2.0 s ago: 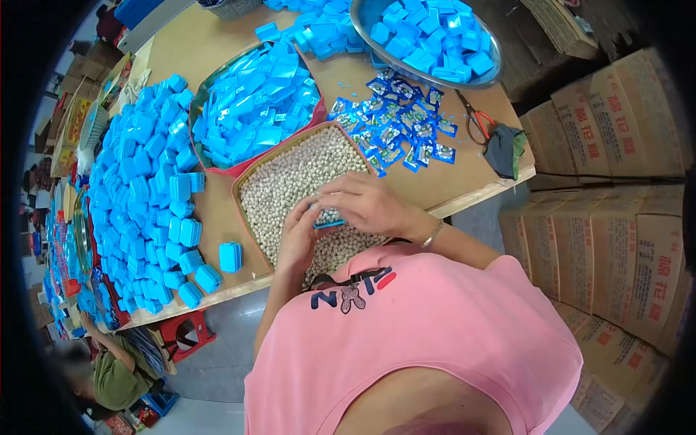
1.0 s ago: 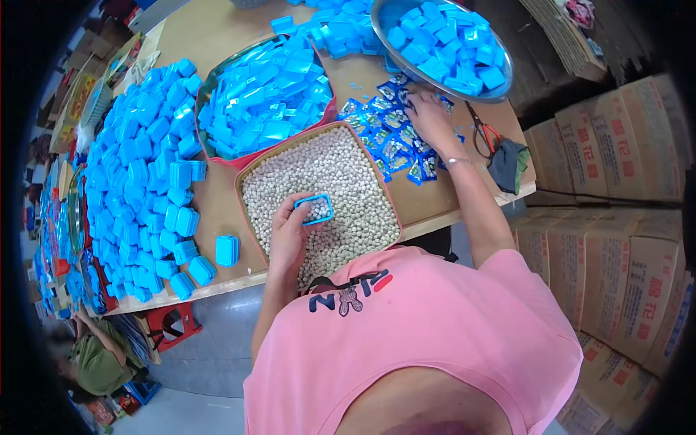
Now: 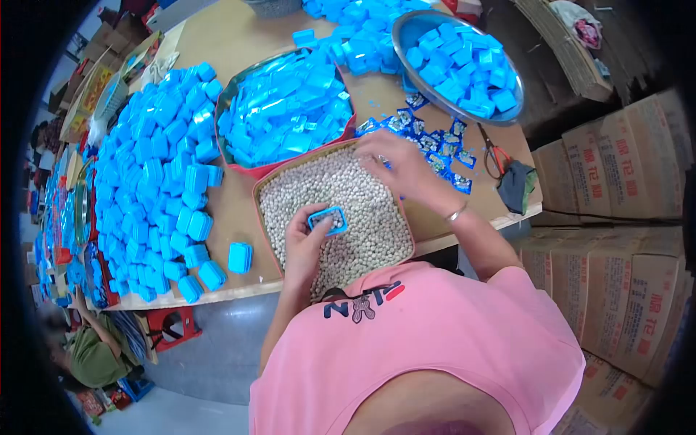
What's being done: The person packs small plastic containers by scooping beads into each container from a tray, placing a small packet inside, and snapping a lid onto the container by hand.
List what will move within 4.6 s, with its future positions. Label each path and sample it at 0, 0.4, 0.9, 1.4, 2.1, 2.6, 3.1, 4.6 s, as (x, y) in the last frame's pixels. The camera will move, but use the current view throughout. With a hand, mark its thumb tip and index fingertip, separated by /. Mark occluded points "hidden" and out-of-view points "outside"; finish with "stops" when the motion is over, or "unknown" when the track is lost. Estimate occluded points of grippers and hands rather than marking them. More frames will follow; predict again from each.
blue plastic inner tray: hidden hidden hidden (366, 78) (355, 206) (327, 226) (328, 213) (329, 208)
left hand: (327, 223)/(326, 208) (329, 224)/(327, 211) (329, 225)/(326, 207) (333, 226)/(329, 211) (326, 235)/(315, 208) (335, 237)/(326, 210) (338, 236)/(328, 208) (326, 218)/(326, 197)
right hand: (365, 167)/(360, 157) (436, 71)/(432, 65) (367, 76)/(368, 73) (368, 87)/(373, 77) (355, 212)/(340, 192) (344, 233)/(326, 222) (351, 226)/(333, 225) (377, 137)/(375, 125)

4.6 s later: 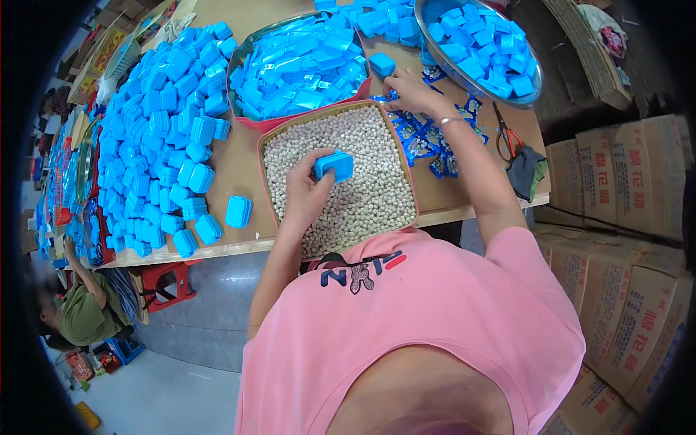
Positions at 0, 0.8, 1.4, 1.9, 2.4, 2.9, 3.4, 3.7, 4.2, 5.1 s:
small blue plastic container: (334, 170) (326, 161) (318, 156) (302, 163) (311, 166) (326, 164) (331, 173) (328, 175) (330, 156) (325, 161)
blue plastic inner tray: (335, 165) (326, 158) (317, 154) (301, 160) (311, 164) (325, 162) hidden hidden hidden hidden
small blue printed packet: (389, 98) (374, 93) (320, 154) (302, 162) (315, 166) (326, 164) hidden hidden hidden hidden
blue plastic lid with tabs: hidden hidden hidden (322, 98) (347, 151) (355, 135) (326, 170) (326, 169) (335, 166) (329, 164)
left hand: (330, 175)/(333, 153) (325, 167)/(319, 147) (321, 162)/(314, 142) (309, 161)/(303, 150) (309, 159)/(307, 148) (333, 182)/(323, 146) (337, 189)/(332, 154) (333, 184)/(332, 154) (331, 177)/(328, 149) (335, 172)/(326, 145)
right hand: (390, 103)/(389, 91) (372, 113)/(367, 108) (332, 134)/(325, 122) (322, 107)/(319, 98) (357, 158)/(351, 147) (369, 147)/(361, 131) (346, 176)/(331, 169) (346, 179)/(331, 166) (342, 167)/(332, 144) (338, 176)/(329, 141)

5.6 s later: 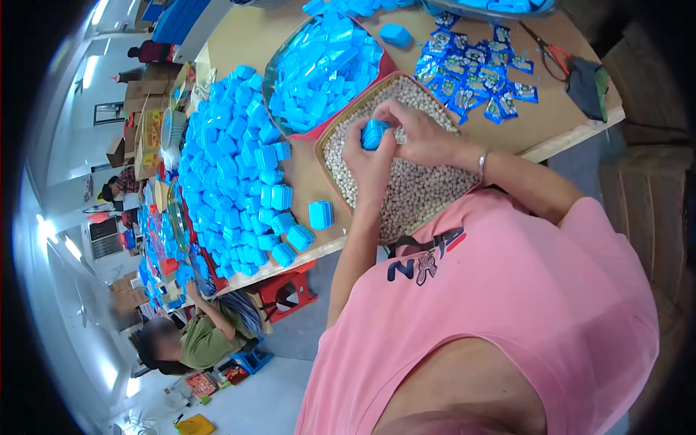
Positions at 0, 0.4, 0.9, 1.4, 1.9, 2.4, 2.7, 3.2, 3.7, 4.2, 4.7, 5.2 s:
small blue plastic container: (374, 135) (353, 136) (364, 153) (364, 157) (372, 152) hidden hidden hidden hidden hidden hidden hidden
blue plastic lid with tabs: (374, 135) (353, 136) (364, 153) (364, 157) (372, 152) hidden hidden hidden hidden hidden hidden hidden
small blue plastic container: hidden hidden hidden hidden hidden hidden outside (360, 149) (378, 187) (383, 187) (382, 183) (390, 180)
left hand: (393, 141)/(370, 121) (363, 142)/(337, 121) (378, 144)/(359, 122) (382, 154)/(363, 139) (383, 153)/(369, 138) (220, 117)/(195, 119) (369, 127)/(355, 106) (346, 146)/(352, 132) (361, 181)/(373, 170) (355, 180)/(372, 167) (374, 182)/(377, 165) (377, 177)/(385, 162)
right hand: (391, 152)/(379, 121) (376, 143)/(362, 114) (379, 141)/(373, 136) (380, 144)/(373, 139) (396, 142)/(386, 141) (464, 3)/outside outside (408, 138)/(407, 131) (414, 184)/(405, 177) (427, 161)/(414, 158) (431, 180)/(424, 178) (418, 164)/(414, 163)

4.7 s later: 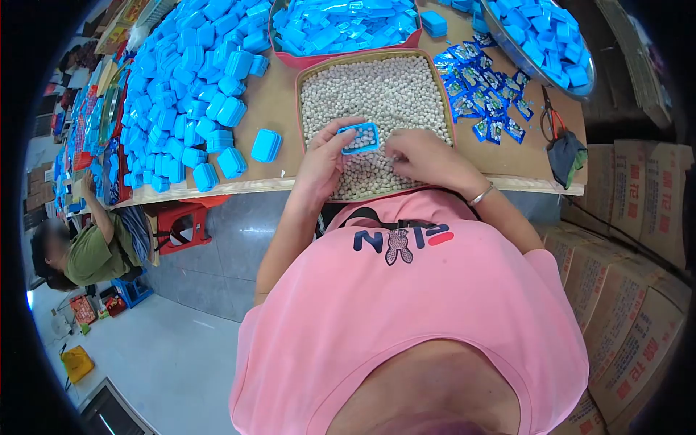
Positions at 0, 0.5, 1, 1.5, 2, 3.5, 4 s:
small blue plastic container: (359, 138) (371, 138) (371, 131) (361, 130) (363, 128) (373, 131) (367, 132)
blue plastic inner tray: (434, 24) (434, 24) (434, 24) (431, 14) (433, 48) (387, 127) (372, 128)
small blue plastic tray: hidden hidden hidden hidden (437, 43) (437, 112) (437, 112)
left hand: (354, 133)/(362, 119) (361, 130)/(373, 120) (366, 121)/(374, 113) (365, 125)/(370, 115) (366, 123)/(369, 113) (377, 149)/(377, 115) (371, 143)/(370, 106)
right hand: (404, 158)/(398, 153) (402, 137)/(399, 134) (402, 133)/(399, 129) (433, 11)/(433, 5) (432, 62)/(438, 38) (399, 139)/(379, 105) (383, 142)/(365, 111)

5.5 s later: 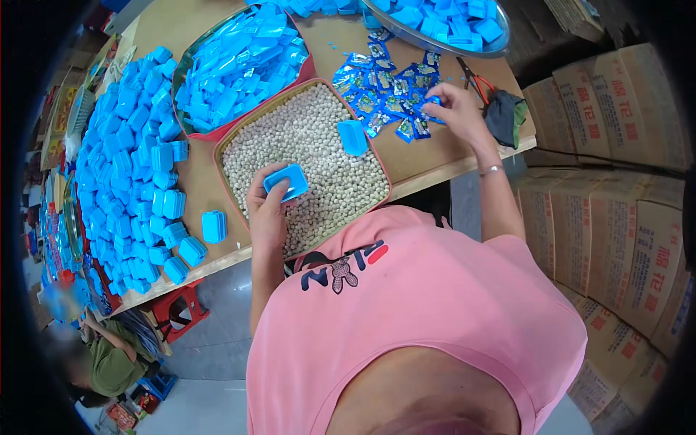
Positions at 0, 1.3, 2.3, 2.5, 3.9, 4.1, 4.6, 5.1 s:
small blue printed packet: (431, 108) (284, 180) (277, 183) (278, 185) (282, 181) (279, 183) hidden hidden
blue plastic lid with tabs: hidden hidden (288, 123) (287, 134) (283, 161) (280, 164) (273, 186) (276, 187)
left hand: (285, 183)/(283, 164) (274, 176)/(277, 164) (271, 175)/(269, 166) (275, 176)/(273, 167) (271, 181)/(271, 165) (256, 175)/(270, 162) (235, 178)/(275, 162) (268, 179)/(277, 163)
right hand: (429, 107)/(426, 100) (359, 116)/(348, 104) (301, 111)/(292, 106) (303, 135)/(294, 126) (302, 168)/(287, 156) (299, 173)/(283, 161) (295, 184)/(278, 180) (296, 184)/(277, 178)

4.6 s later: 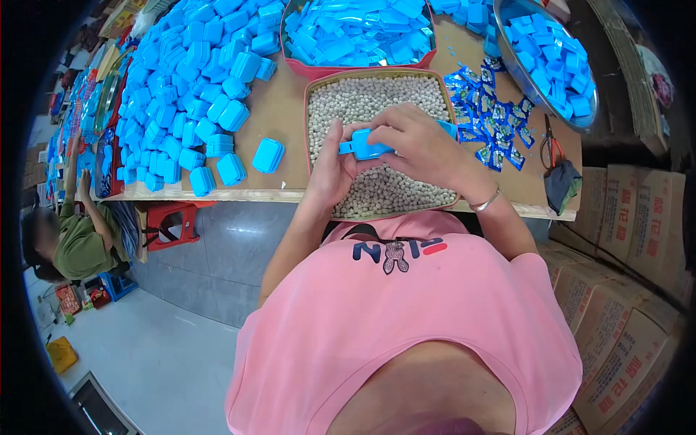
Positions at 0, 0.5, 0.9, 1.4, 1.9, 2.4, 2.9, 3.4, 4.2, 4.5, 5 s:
small blue plastic container: (370, 150) (370, 146) (372, 138) (373, 138) (372, 139) (375, 133) (360, 134) (361, 137) (374, 153) (231, 7) hidden
small blue plastic tray: (447, 130) (447, 130) (447, 130) (447, 130) (447, 130) (447, 130) (447, 130) (447, 130) (447, 130) (443, 150) (465, 136)
blue plastic lid with tabs: (369, 145) (369, 147) (374, 143) (375, 146) (373, 143) (375, 133) (360, 134) (361, 137) (374, 153) (231, 7) hidden
left hand: (332, 118)/(375, 125) (364, 136)/(375, 126) (368, 141)/(374, 122) (368, 145)/(371, 119) (372, 144)/(365, 110) (384, 135)/(379, 111) (364, 138)/(361, 106) (373, 155)/(369, 116) (380, 169)/(388, 137) (248, 2)/(229, 1) (390, 119)/(396, 111)
right hand: (387, 153)/(379, 141) (390, 154)/(381, 140) (388, 145)/(383, 120) (386, 144)/(381, 117) (378, 150)/(380, 111) (376, 152)/(382, 116) (377, 148)/(376, 126) (387, 149)/(381, 138) (408, 159)/(402, 138) (435, 161)/(436, 129) (446, 148)/(442, 114)

